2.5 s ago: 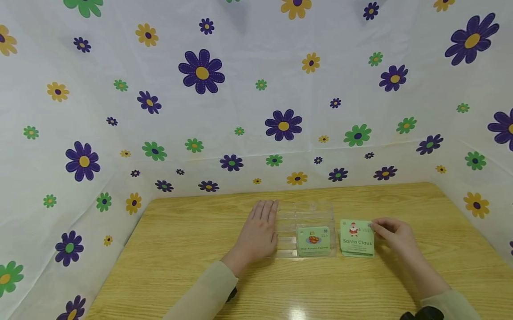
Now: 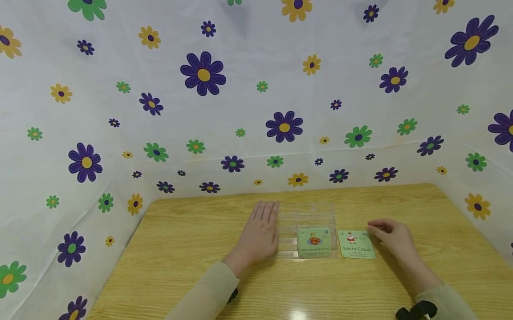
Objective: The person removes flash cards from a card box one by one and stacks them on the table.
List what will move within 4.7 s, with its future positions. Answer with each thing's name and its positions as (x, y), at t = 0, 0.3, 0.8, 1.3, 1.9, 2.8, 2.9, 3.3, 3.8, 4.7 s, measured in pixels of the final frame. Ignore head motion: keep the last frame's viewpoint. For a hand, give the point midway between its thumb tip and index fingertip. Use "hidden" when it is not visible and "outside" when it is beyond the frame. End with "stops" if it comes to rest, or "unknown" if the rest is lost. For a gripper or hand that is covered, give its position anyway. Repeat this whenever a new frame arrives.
right hand: (354, 221) (354, 220) (350, 219) (343, 220) (338, 221) (329, 225) (328, 226) (326, 226) (324, 227) (319, 228)

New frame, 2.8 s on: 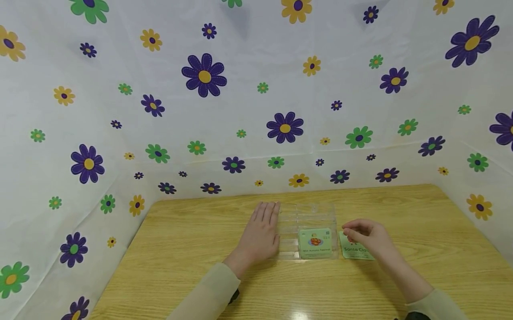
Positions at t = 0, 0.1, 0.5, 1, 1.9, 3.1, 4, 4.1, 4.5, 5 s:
right hand: (330, 226) (329, 226) (327, 227) (325, 228) (320, 229) (318, 230) (320, 226) (320, 226) (321, 223) (321, 222)

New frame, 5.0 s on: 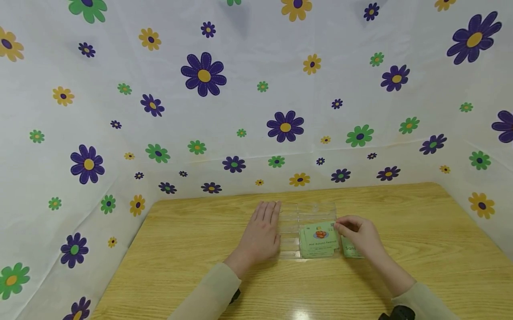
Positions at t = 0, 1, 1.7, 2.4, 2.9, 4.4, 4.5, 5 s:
green Mid-Autumn Festival flash card: (321, 237) (327, 232) (337, 229) (347, 229) (355, 229) (360, 238) stops
right hand: (322, 221) (328, 215) (338, 213) (348, 213) (354, 214) (359, 222) stops

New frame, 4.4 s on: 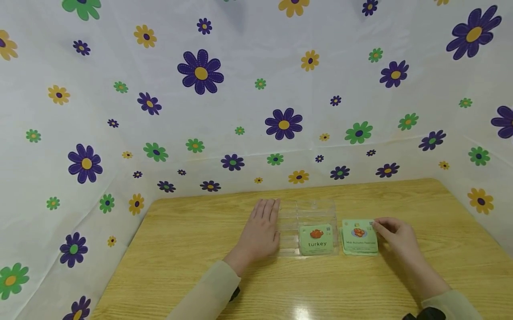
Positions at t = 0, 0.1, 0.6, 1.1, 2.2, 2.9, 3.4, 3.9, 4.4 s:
right hand: (358, 219) (358, 220) (356, 221) (355, 222) (356, 220) (356, 219) (353, 218) (349, 218) (343, 219)

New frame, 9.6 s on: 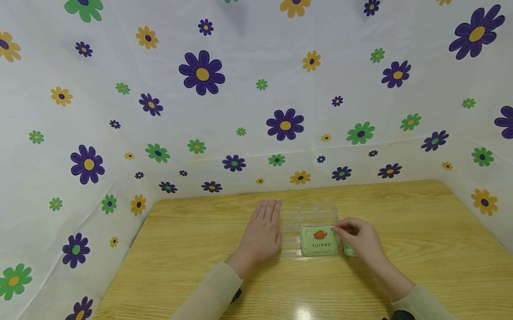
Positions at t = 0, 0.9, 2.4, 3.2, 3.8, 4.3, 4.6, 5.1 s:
green turkey flash card: (321, 240) (321, 240) (321, 237) (324, 228) (329, 224) (336, 222) (339, 222) (344, 221)
right hand: (322, 224) (322, 223) (324, 219) (328, 214) (332, 210) (338, 207) (342, 206) (347, 206)

